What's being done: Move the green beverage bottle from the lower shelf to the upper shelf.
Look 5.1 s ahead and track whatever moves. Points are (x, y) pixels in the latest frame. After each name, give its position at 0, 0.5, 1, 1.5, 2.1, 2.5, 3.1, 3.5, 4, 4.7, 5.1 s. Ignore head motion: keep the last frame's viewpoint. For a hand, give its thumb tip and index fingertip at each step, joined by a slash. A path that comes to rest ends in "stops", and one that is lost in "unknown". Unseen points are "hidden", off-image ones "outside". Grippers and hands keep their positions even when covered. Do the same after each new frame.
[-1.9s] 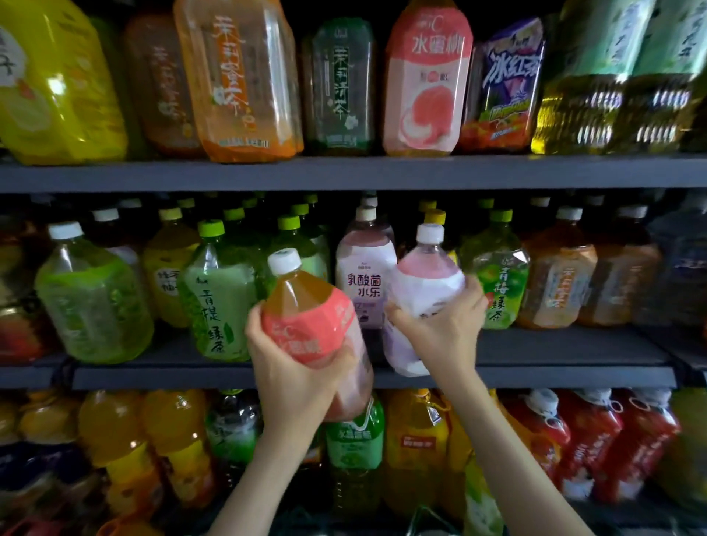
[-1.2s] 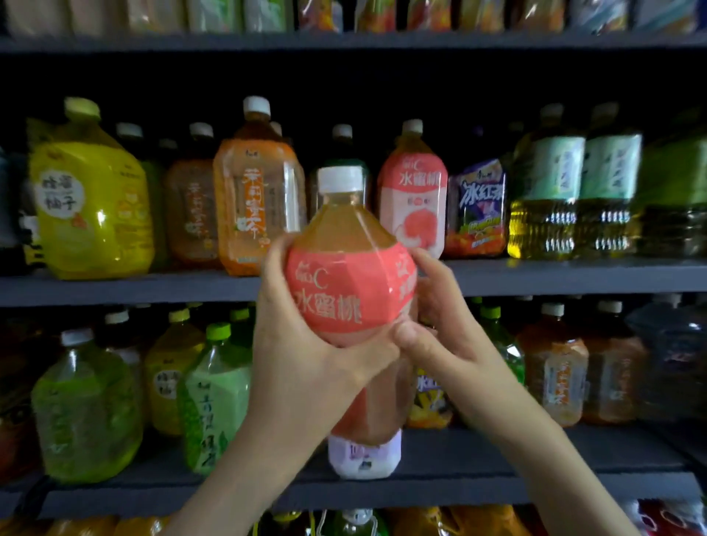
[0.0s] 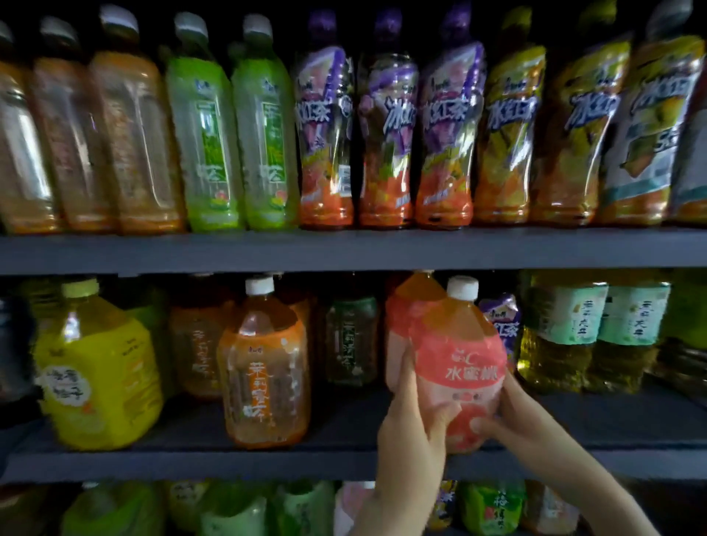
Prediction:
peach juice bottle with pink-red label and white cap: (457, 367) (441, 367) (419, 369) stops
yellow honey pomelo bottle: (97, 372) (97, 372) (97, 372) (97, 372) (80, 388) outside outside outside outside (153, 531) (153, 531)
green tea bottle with white cap: (110, 512) (110, 512) (110, 512) (110, 512) (110, 512) (110, 512) (106, 520) outside outside outside outside
green grape tea bottle with green cap: (234, 512) (234, 512) (234, 512) (234, 512) (234, 512) (234, 512) (234, 512) (234, 512) (234, 512) (234, 512) (223, 530)
left hand: (455, 399)/(396, 349) (431, 388)/(388, 337) (280, 458)/(267, 420) outside/(12, 388) (36, 398)/(51, 359) outside outside/(66, 509) outside outside outside outside
right hand: (459, 420)/(469, 350) (456, 412)/(458, 354) (412, 474)/(426, 429) (51, 443)/(152, 385) (32, 416)/(134, 364) outside outside outside/(197, 531) outside/(190, 500) outside/(211, 505) (191, 526)/(266, 490)

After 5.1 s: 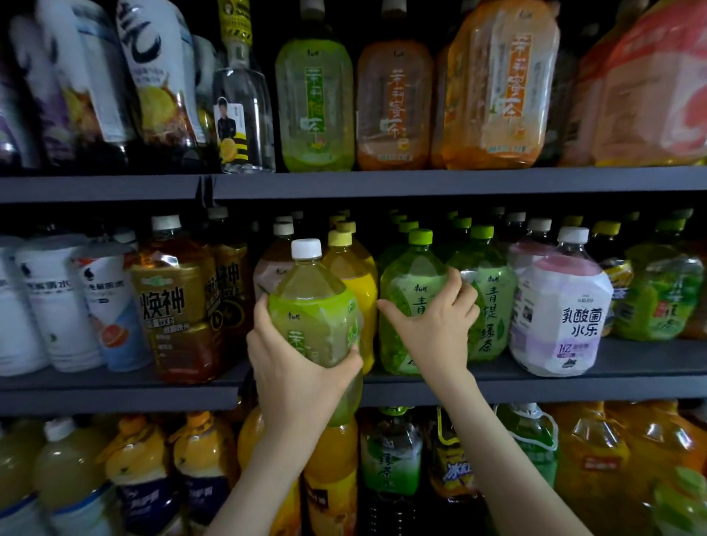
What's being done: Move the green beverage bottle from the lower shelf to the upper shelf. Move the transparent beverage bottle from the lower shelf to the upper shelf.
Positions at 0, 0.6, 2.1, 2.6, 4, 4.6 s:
green tea bottle with white cap: (316, 328) (295, 352) (431, 363) outside (307, 44) (311, 67)
green grape tea bottle with green cap: (413, 304) (427, 312) (420, 298) stops
left hand: (361, 351)/(271, 291) (338, 365)/(246, 311) (446, 353)/(387, 296) outside (304, 66)/(282, 75) (252, 119)/(212, 80)
right hand: (377, 301)/(453, 268) (395, 315)/(466, 276) (432, 350)/(421, 363) outside (294, 51)/(341, 69) (308, 77)/(357, 71)

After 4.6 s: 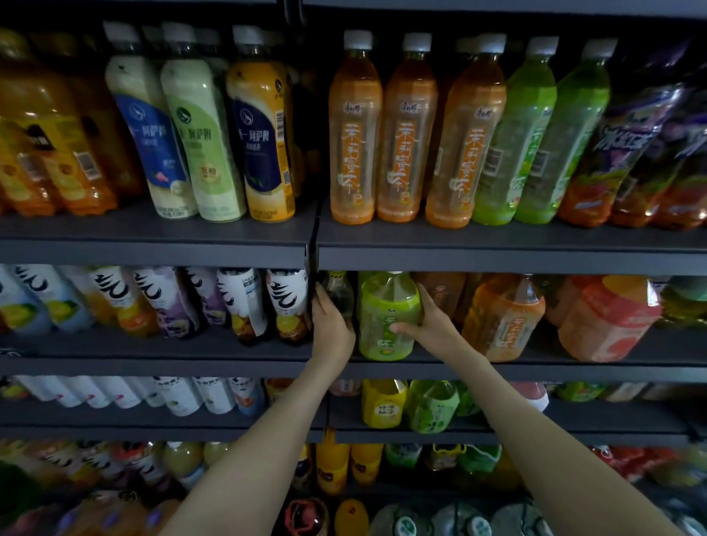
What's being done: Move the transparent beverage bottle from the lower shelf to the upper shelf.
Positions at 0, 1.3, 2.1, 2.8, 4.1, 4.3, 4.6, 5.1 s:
clear lemon honey water bottle with yellow cap: (338, 296) (481, 302) outside outside outside outside outside hidden
left hand: (344, 320)/(315, 283) (508, 329)/(446, 280) outside outside (705, 109)/outside (646, 256)/(633, 230) (620, 351)/(616, 328) outside
right hand: (387, 326)/(413, 282) (494, 328)/(492, 293) outside outside outside (653, 266)/(640, 246) (662, 340)/(649, 321) outside

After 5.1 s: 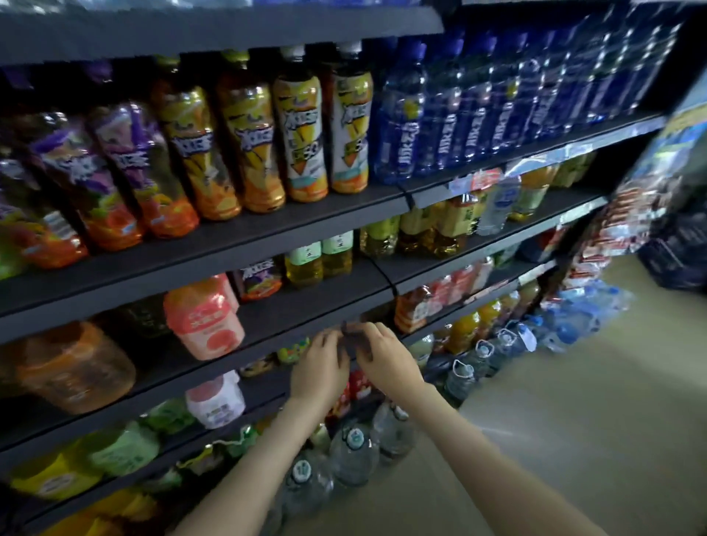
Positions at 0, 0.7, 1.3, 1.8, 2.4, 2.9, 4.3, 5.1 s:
clear bottle with blue label and white cap: (497, 206) (497, 206) (497, 206) (496, 203) (531, 230) (514, 305) (387, 310) (385, 311)
amber jasmine tea bottle with white and orange label: (414, 308) (414, 308) (414, 308) (414, 308) (414, 308) (414, 308) (414, 300) (446, 311)
left hand: (344, 344)/(340, 331) (458, 299)/(450, 291) (492, 251)/(481, 244) (494, 238)/(484, 232) (541, 263)/(512, 246) (533, 313)/(490, 298) (391, 321)/(372, 308) (435, 325)/(432, 312)
right hand: (360, 343)/(356, 325) (485, 303)/(480, 288) (521, 252)/(524, 241) (497, 213)/(499, 192) (538, 250)/(531, 226) (530, 322)/(508, 300) (399, 318)/(429, 291) (438, 328)/(459, 298)

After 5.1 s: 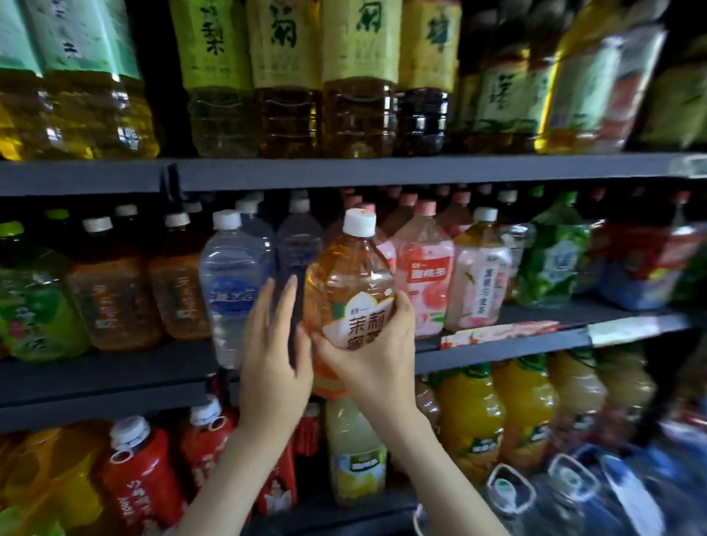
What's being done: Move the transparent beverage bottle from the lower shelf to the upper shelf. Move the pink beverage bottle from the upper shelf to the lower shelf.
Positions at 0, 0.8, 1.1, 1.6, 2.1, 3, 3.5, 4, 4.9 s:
amber jasmine tea bottle with white and orange label: (349, 304) (570, 255) (550, 261) (535, 253) (539, 264) (566, 262) stops
pale pink peach oolong tea bottle: (478, 274) (478, 274) (478, 274) (478, 274) (496, 273) (542, 281) (474, 324) (507, 311) (392, 402)
left hand: (301, 322)/(285, 274) (483, 293)/(472, 254) (509, 271)/(468, 234) (503, 279)/(454, 232) (508, 281)/(473, 234) (525, 304)/(526, 246) (476, 335)/(457, 256) (398, 286)/(326, 249) (383, 415)/(347, 353)
right hand: (311, 334)/(389, 282) (545, 272)/(602, 243) (530, 269)/(586, 244) (514, 264)/(569, 234) (509, 278)/(567, 231) (554, 320)/(567, 233) (484, 333)/(474, 281) (519, 314)/(514, 287) (400, 376)/(388, 364)

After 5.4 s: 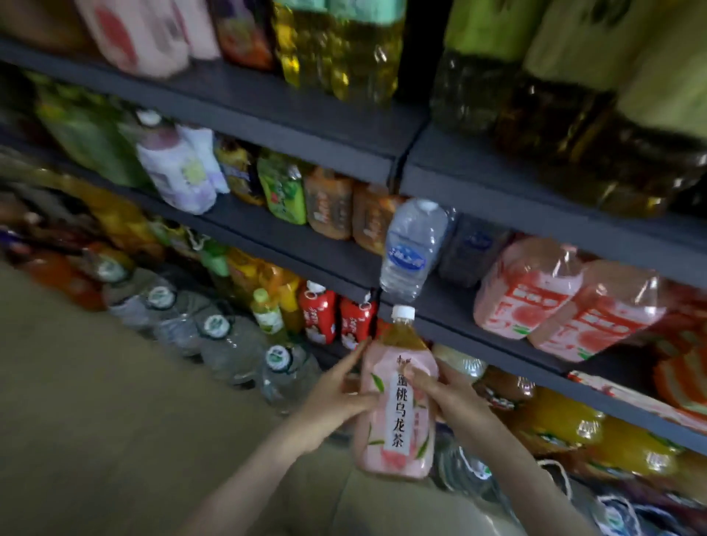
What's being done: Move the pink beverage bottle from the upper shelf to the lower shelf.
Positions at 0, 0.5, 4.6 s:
pale pink peach oolong tea bottle: (397, 400) (111, 418) outside
left hand: (387, 405)/(375, 343) (115, 437)/(102, 325) outside
right hand: (401, 374)/(399, 364) (92, 415)/(128, 346) unknown

